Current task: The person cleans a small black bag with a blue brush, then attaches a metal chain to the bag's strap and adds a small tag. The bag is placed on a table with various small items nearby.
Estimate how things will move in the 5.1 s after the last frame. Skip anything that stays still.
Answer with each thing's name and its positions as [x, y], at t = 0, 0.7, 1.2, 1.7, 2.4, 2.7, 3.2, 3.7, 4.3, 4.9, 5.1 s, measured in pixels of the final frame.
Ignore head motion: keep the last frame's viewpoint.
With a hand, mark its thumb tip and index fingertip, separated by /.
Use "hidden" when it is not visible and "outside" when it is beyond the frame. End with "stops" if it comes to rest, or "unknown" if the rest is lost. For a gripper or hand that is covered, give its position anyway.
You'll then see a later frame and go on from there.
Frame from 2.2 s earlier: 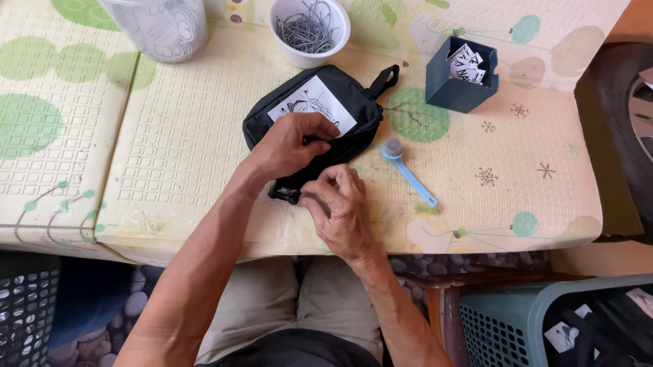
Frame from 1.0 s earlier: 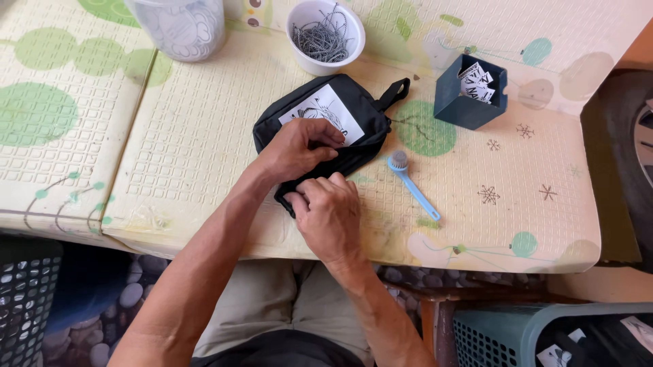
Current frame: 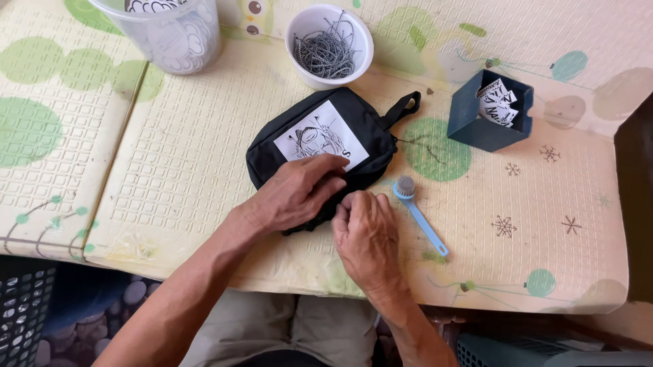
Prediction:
small blue brush: [420, 215] [420, 215] [420, 215] [420, 215] [420, 215] [420, 215] [420, 215] [420, 215] [420, 215] [427, 271] [419, 304]
left hand: [341, 181]/[349, 167] [335, 210]/[344, 188] [334, 204]/[346, 185] [334, 207]/[345, 190] [340, 207]/[347, 189] [342, 207]/[350, 190] [341, 212]/[347, 190] [335, 213]/[346, 191] [333, 214]/[342, 199] stops
right hand: [342, 208]/[347, 209] [346, 209]/[352, 212] [371, 196]/[371, 197] [365, 200]/[355, 206] [361, 196]/[366, 201] [373, 191]/[379, 195] [369, 193]/[373, 193] [343, 212]/[349, 208] [387, 193]/[392, 182] [392, 187]/[398, 190] [351, 208]/[357, 212]

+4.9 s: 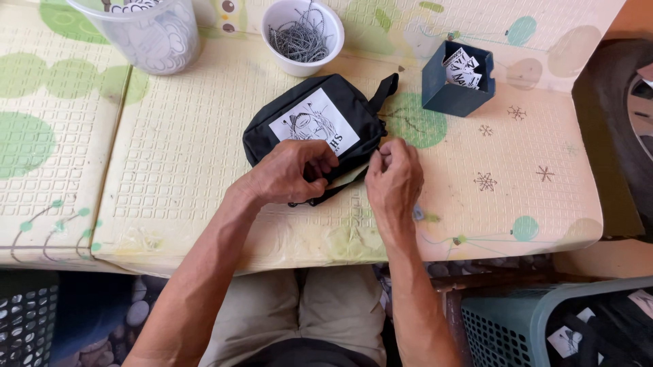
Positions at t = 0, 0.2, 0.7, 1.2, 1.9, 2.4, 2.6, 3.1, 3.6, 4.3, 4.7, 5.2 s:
black pouch with white printed patch: [313, 128] [313, 128] [314, 129] [312, 129] [305, 130] [298, 135] stops
small blue brush: [417, 204] [408, 190] stops
left hand: [323, 187]/[331, 173] [324, 187]/[331, 171] [325, 183]/[333, 169] [321, 191]/[328, 182] [343, 170]/[342, 167] [342, 165]/[336, 161] [345, 166]/[336, 162] [343, 169]/[336, 168] [345, 168]/[337, 169] [345, 169]/[337, 169] [344, 172]/[338, 172] [345, 165]/[334, 166]
right hand: [378, 155]/[384, 156] [343, 177]/[349, 179] [331, 182]/[333, 187] [368, 159]/[374, 164] [361, 160]/[365, 167] [363, 158]/[369, 158] [369, 161]/[372, 158] [377, 158]/[377, 155] [381, 162]/[376, 160] [366, 155]/[377, 155] [379, 153]/[385, 155] [361, 171]/[367, 166]

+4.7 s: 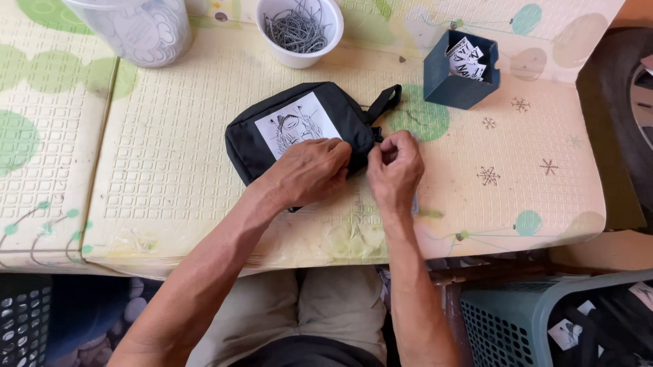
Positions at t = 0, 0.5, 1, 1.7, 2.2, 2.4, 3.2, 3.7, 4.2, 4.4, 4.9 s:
small blue brush: [415, 200] [415, 200] [415, 200] [415, 200] [415, 200] [415, 200] [415, 200] [409, 175] [408, 167] stops
left hand: [344, 169]/[338, 169] [344, 161]/[333, 162] [341, 163]/[333, 159] [332, 176]/[336, 167] [313, 185]/[318, 176] [325, 183]/[321, 165] [309, 170]/[293, 121] [315, 180]/[300, 130] [325, 176]/[328, 140] [326, 172]/[325, 139] [321, 170]/[302, 118]
right hand: [380, 148]/[386, 150] [362, 167]/[367, 162] [359, 163]/[362, 162] [374, 159]/[379, 162] [355, 172]/[370, 166] [339, 164]/[342, 143] [330, 168]/[322, 147] [378, 180]/[383, 168] [378, 166]/[374, 149] [334, 155]/[332, 136] [328, 163]/[326, 145]

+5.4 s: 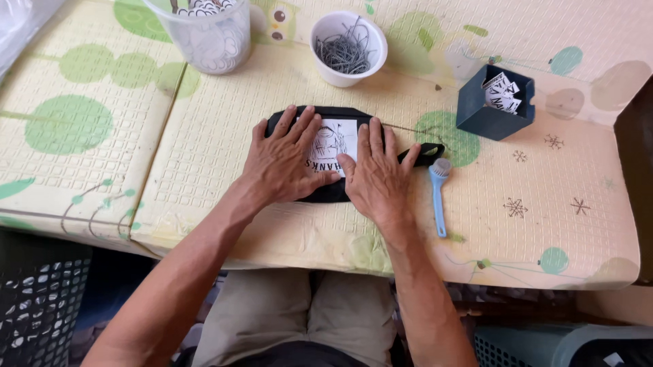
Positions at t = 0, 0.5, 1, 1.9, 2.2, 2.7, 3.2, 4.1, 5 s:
thin metal ball chain: hidden hidden hidden hidden hidden [368, 22] [410, 181] stops
left hand: [339, 176]/[317, 120] [345, 176]/[329, 120] [344, 176]/[325, 121] [341, 176]/[323, 117] [340, 177]/[323, 117] [339, 178]/[324, 119] [343, 178]/[331, 126] [378, 181]/[382, 178] [371, 170]/[373, 157]
right hand: [339, 151]/[364, 128] [343, 155]/[373, 131] [340, 157]/[368, 131] [329, 48]/[325, 50] [326, 50]/[323, 62] [376, 26]/[375, 32] [444, 169]/[415, 187] [425, 180]/[414, 176] [418, 184]/[416, 182]

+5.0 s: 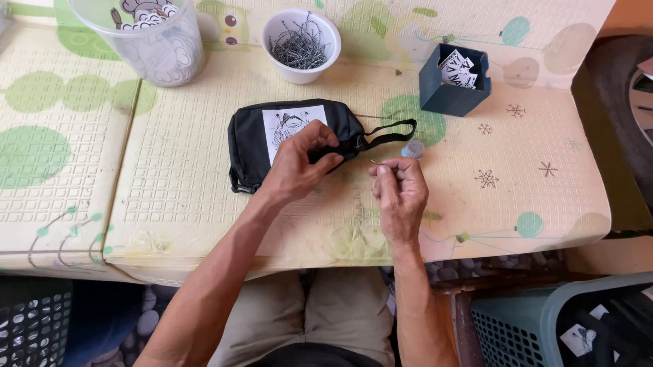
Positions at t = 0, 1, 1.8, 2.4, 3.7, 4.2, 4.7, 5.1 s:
thin metal ball chain: [381, 166] [377, 166] [372, 172] [375, 171] [372, 165] [361, 168] [369, 167] [368, 174]
left hand: [338, 159]/[337, 146] [344, 154]/[346, 150] [345, 155]/[346, 152] [346, 176]/[355, 156] [343, 167]/[360, 154] [351, 170]/[359, 164] stops
right hand: [385, 167]/[382, 165] [378, 162]/[374, 164] [361, 165]/[363, 166] [370, 167]/[370, 170] [373, 167]/[369, 164] [363, 171]/[359, 167] [375, 170]/[370, 165] [373, 172]/[374, 168]

